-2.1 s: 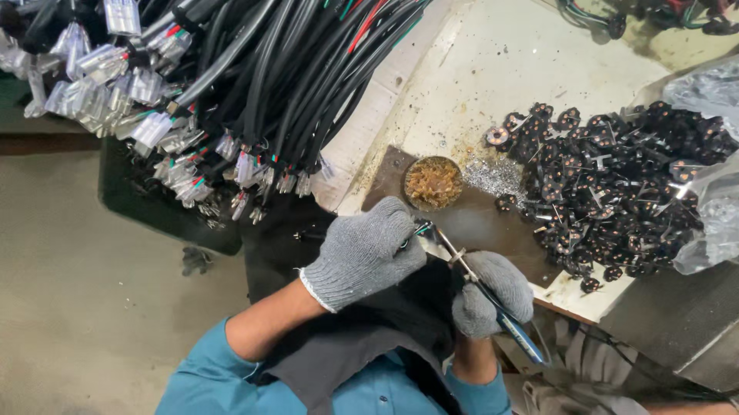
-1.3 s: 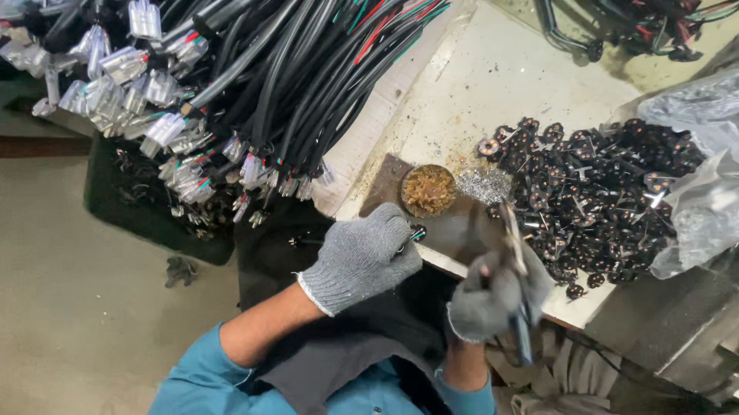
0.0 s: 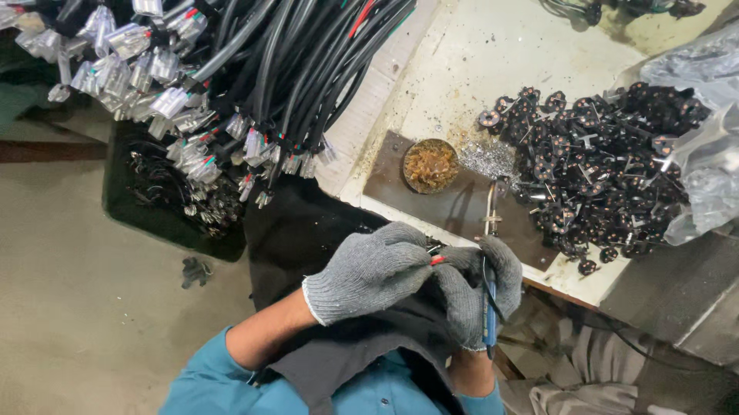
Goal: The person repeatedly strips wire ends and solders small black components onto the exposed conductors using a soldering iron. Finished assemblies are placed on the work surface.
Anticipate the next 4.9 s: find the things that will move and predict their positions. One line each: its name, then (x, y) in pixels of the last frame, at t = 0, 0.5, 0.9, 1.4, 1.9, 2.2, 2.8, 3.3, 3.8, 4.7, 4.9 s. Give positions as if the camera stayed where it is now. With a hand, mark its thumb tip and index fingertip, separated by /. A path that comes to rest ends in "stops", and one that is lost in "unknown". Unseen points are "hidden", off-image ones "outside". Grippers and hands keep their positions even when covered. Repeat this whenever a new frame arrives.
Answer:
blue-handled soldering iron: (490, 267) (510, 242) (506, 238) (459, 240) (451, 238) (460, 240) (485, 268) (469, 278) (478, 273) (480, 273) (470, 277)
black cable with colored wires and round component: (427, 254) (388, 199) (395, 194) (412, 213) (420, 208) (418, 206) (415, 207) (416, 209) stops
left hand: (427, 278)/(426, 261) (406, 201)/(393, 198) (411, 201)/(398, 194) (419, 209)/(407, 202) (412, 223)/(413, 206) (422, 226)/(410, 210) (420, 221)/(404, 213) (422, 225)/(405, 219) (424, 226)/(409, 215) stops
right hand: (443, 269)/(485, 242) (470, 224)/(516, 218) (463, 227)/(503, 222) (407, 228)/(433, 212) (421, 227)/(435, 213) (431, 217)/(439, 214) (475, 261)/(462, 239) (456, 259)/(459, 247) (462, 261)/(457, 243) (464, 263)/(465, 241) (461, 263)/(457, 250)

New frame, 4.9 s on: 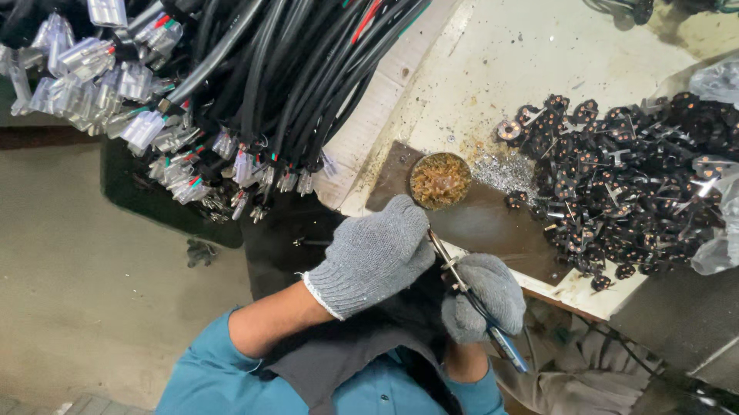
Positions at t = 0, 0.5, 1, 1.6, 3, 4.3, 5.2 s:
blue-handled soldering iron: (475, 301) (493, 282) (500, 292) (542, 296) (486, 241) (475, 238) (513, 254)
small round black component: (516, 199) (516, 199) (516, 199) (516, 199) (473, 210) (458, 213) (459, 215)
right hand: (466, 287)/(462, 270) (476, 272)/(463, 251) (496, 278)/(480, 257) (552, 265)/(555, 233) (456, 217)/(484, 211) (443, 222)/(478, 203) (498, 248)/(517, 229)

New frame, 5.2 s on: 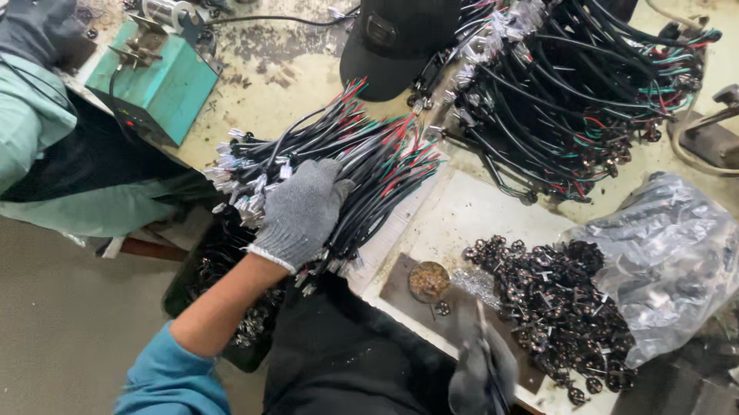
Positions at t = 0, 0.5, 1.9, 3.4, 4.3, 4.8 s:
blue-handled soldering iron: (488, 357) (514, 376) (471, 386) (481, 382) (495, 372) (488, 374)
black cable with colored wires and clear connector: (342, 175) (401, 367) (403, 372) (418, 371) (397, 337) (397, 316)
left hand: (348, 183)/(336, 169) (403, 372)/(409, 368) (411, 360)/(411, 352) (419, 364)/(419, 357) (403, 333)/(402, 329) (410, 307)/(400, 307)
right hand: (476, 352)/(488, 336) (451, 370)/(466, 358) (431, 374)/(464, 356) (445, 368)/(489, 345) (464, 356)/(501, 345) (461, 357)/(491, 351)

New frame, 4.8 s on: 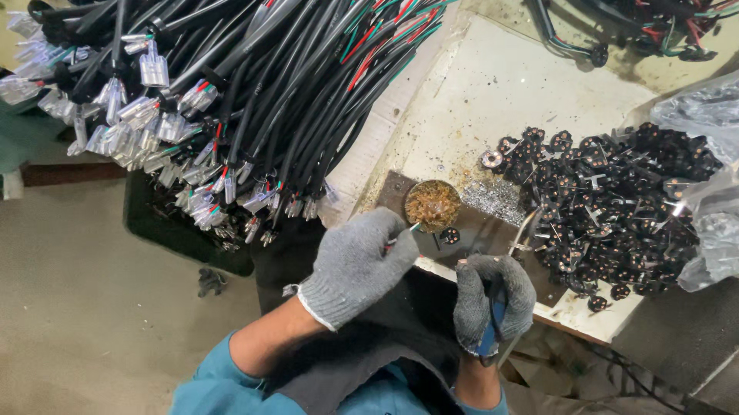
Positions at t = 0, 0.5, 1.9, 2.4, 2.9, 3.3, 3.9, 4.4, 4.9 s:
blue-handled soldering iron: (502, 286) (504, 283) (471, 327) (477, 321) (493, 314) (484, 318) (477, 319) (482, 314) (630, 382)
black cable with colored wires and clear connector: (391, 243) (391, 250) (403, 265) (407, 263) stops
small round black component: (449, 236) (449, 236) (422, 250) stops
left hand: (408, 232)/(395, 230) (411, 243)/(399, 240) (418, 269)/(405, 260) (424, 266)/(408, 257) (425, 268)/(408, 258) (427, 267)/(409, 259) (425, 268)/(411, 256) (425, 267)/(409, 257) (421, 262)/(405, 257)
right hand: (469, 266)/(508, 262) (468, 264)/(508, 260) (453, 309)/(459, 297) (459, 310)/(466, 289) (473, 307)/(466, 286) (466, 301)/(467, 281) (459, 300)/(456, 284) (463, 294)/(464, 279) (555, 306)/(574, 301)

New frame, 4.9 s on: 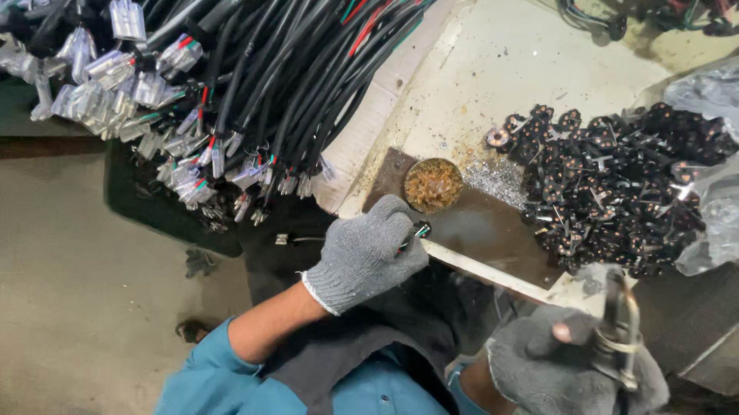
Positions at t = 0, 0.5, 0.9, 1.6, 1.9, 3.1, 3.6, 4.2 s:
blue-handled soldering iron: (621, 363) (532, 299) (497, 295) (505, 284) (492, 286) (509, 281) (530, 274) (496, 265)
black cable with colored wires and clear connector: (405, 242) (406, 241) (404, 243) (411, 237) (410, 246) (420, 262) (414, 257) (390, 223)
small round black component: (423, 228) (422, 229) (422, 231) (427, 231) (428, 237) (430, 256) (424, 253) hidden
left hand: (419, 243)/(402, 238) (420, 241)/(407, 233) (416, 247)/(404, 238) (416, 249)/(409, 233) (410, 271)/(415, 248) (421, 278)/(419, 264) (416, 268)/(415, 258) (407, 225)/(394, 221)
right hand: (551, 289)/(569, 284) (505, 257)/(530, 255) (512, 280)/(471, 263) (475, 270)/(480, 245) (471, 254)/(474, 246) (461, 265)/(508, 243) (476, 255)/(525, 244) (461, 252)/(491, 240)

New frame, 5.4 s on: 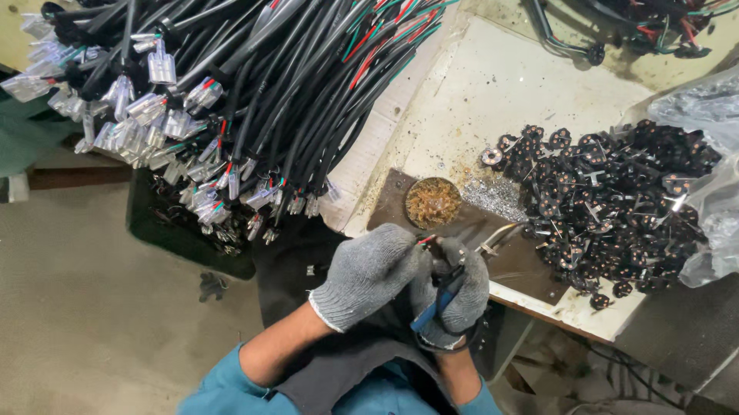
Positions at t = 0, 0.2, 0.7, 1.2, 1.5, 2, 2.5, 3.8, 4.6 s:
blue-handled soldering iron: (457, 273) (454, 276) (452, 275) (489, 321) (476, 318) (471, 319) (477, 317) (476, 312) (546, 318)
left hand: (421, 258)/(412, 245) (425, 258)/(410, 255) (428, 260)/(405, 259) (423, 262)/(403, 257) (426, 265)/(404, 261) (423, 260)/(407, 258) (424, 262)/(406, 258) (427, 264)/(407, 258) (424, 256)/(411, 250)
right hand: (429, 256)/(446, 246) (430, 252)/(439, 252) (429, 255)/(442, 247) (465, 298)/(461, 287) (461, 300)/(462, 288) (457, 295)/(459, 284) (462, 297)/(462, 283) (462, 298)/(461, 280) (532, 288)/(525, 279)

